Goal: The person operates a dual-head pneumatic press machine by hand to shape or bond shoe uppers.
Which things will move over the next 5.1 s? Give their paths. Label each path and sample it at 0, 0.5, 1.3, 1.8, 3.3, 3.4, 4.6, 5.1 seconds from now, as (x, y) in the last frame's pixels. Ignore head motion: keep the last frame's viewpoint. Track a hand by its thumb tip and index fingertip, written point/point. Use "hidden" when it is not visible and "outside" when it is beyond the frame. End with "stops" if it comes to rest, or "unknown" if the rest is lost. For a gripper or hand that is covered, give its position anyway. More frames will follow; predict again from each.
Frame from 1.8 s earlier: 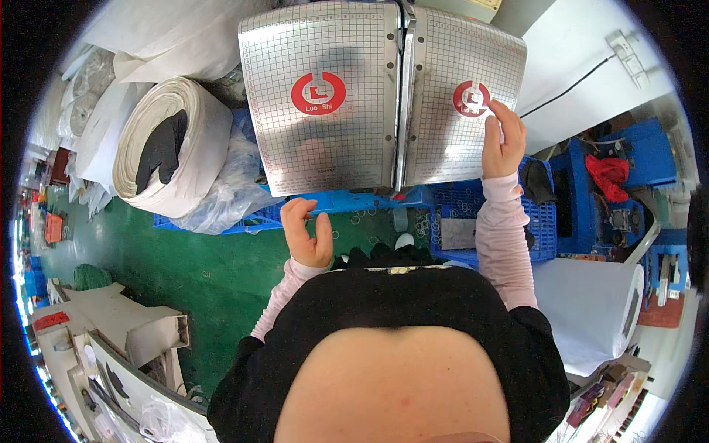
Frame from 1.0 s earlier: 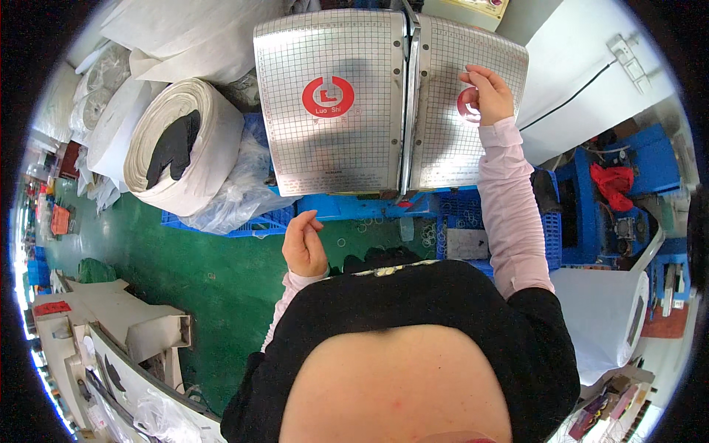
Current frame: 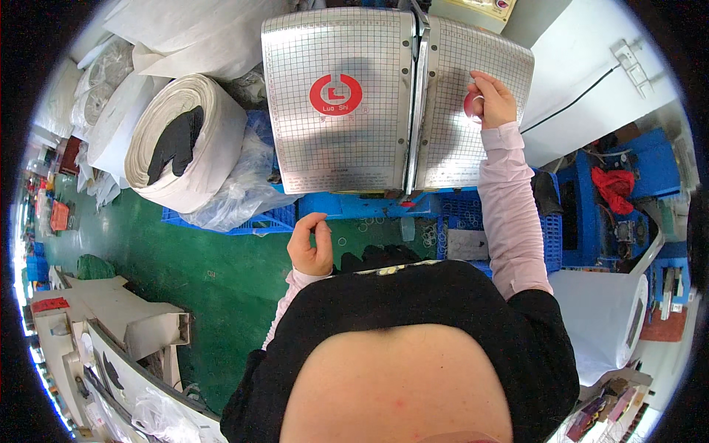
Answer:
black shoe upper: hidden hidden hidden (451, 12) (525, 246) (522, 247) stops
left hand: (320, 222)/(321, 215) (320, 221)/(323, 214) (319, 223)/(324, 216) (309, 227)/(312, 219) (497, 237)/(495, 231) (494, 239)/(492, 233) (201, 158)/(182, 147) (177, 145)/(174, 150)
right hand: (477, 79)/(471, 73) (475, 79)/(471, 75) (473, 23)/(462, 33) outside/(451, 10) (510, 287)/(509, 288) (505, 289)/(503, 290) (506, 241)/(510, 234) (496, 264)/(497, 259)

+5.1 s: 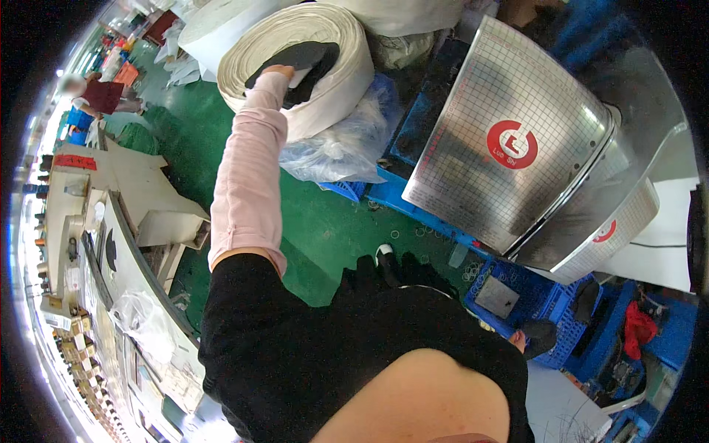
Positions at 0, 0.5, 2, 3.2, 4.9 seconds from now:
black shoe upper: (295, 55) (550, 31) (581, 106) (598, 121) hidden
left hand: (294, 68)/(287, 70) (499, 12)/(505, 3) (551, 99)/(571, 75) (566, 110)/(581, 95) (566, 95)/(582, 76)
right hand: (511, 335)/(514, 331) (500, 338)/(502, 335) (491, 325)/(493, 324) (609, 176)/(619, 157) (616, 166)/(629, 142)

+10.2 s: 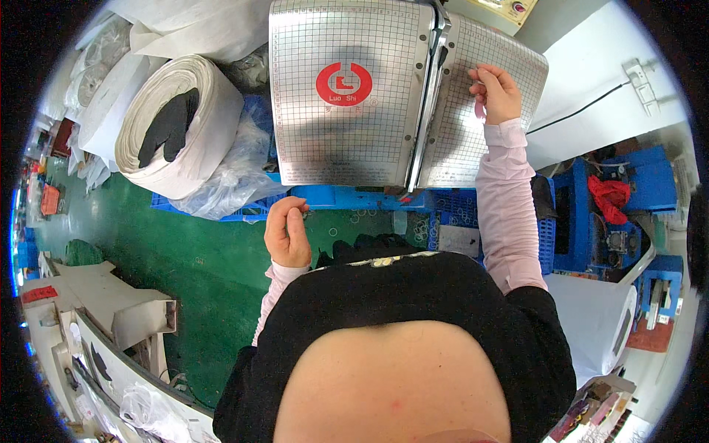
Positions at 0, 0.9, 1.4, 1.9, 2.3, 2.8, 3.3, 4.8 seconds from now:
black shoe upper: hidden hidden hidden (483, 18) (523, 76) (528, 203) (529, 245) (514, 244)
left hand: (293, 209)/(300, 201) (299, 207)/(308, 201) (298, 209)/(307, 204) (292, 220)/(300, 216) (367, 251)/(371, 244) (492, 237)/(485, 235) (511, 236)/(510, 225) (485, 252)/(490, 236)
right hand: (481, 70)/(478, 65) (475, 56)/(470, 57) (491, 24)/(482, 28) (520, 23)/(521, 28) (559, 135)/(556, 135) (544, 223)/(543, 216) (524, 288)/(524, 289) (505, 262)/(517, 256)

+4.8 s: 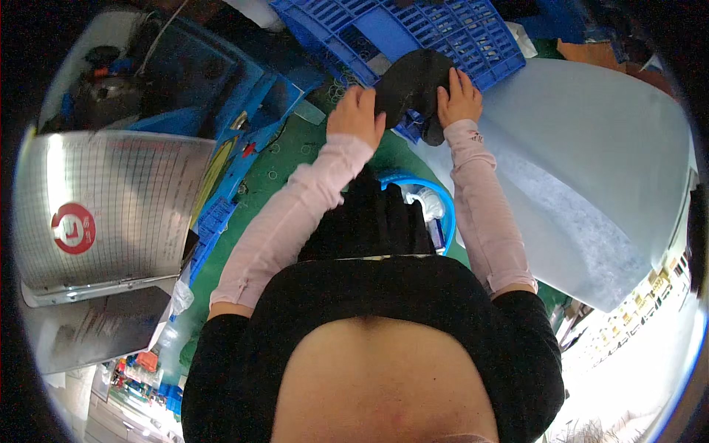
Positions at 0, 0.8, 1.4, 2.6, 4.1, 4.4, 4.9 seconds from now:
black shoe upper: (417, 78) (384, 132) stops
black shoe upper: (125, 321) (125, 321) (119, 298) (50, 231) (30, 241) (36, 196) hidden
left hand: (383, 116)/(370, 92) (154, 317)/(153, 315) (128, 305)/(134, 302) (50, 255)/(32, 256) (63, 267)/(46, 271) (60, 274)/(40, 276) (57, 269)/(37, 272)
right hand: (441, 88)/(453, 69) (360, 147)/(353, 141) (404, 129)/(399, 124) (380, 141)/(379, 135) unknown

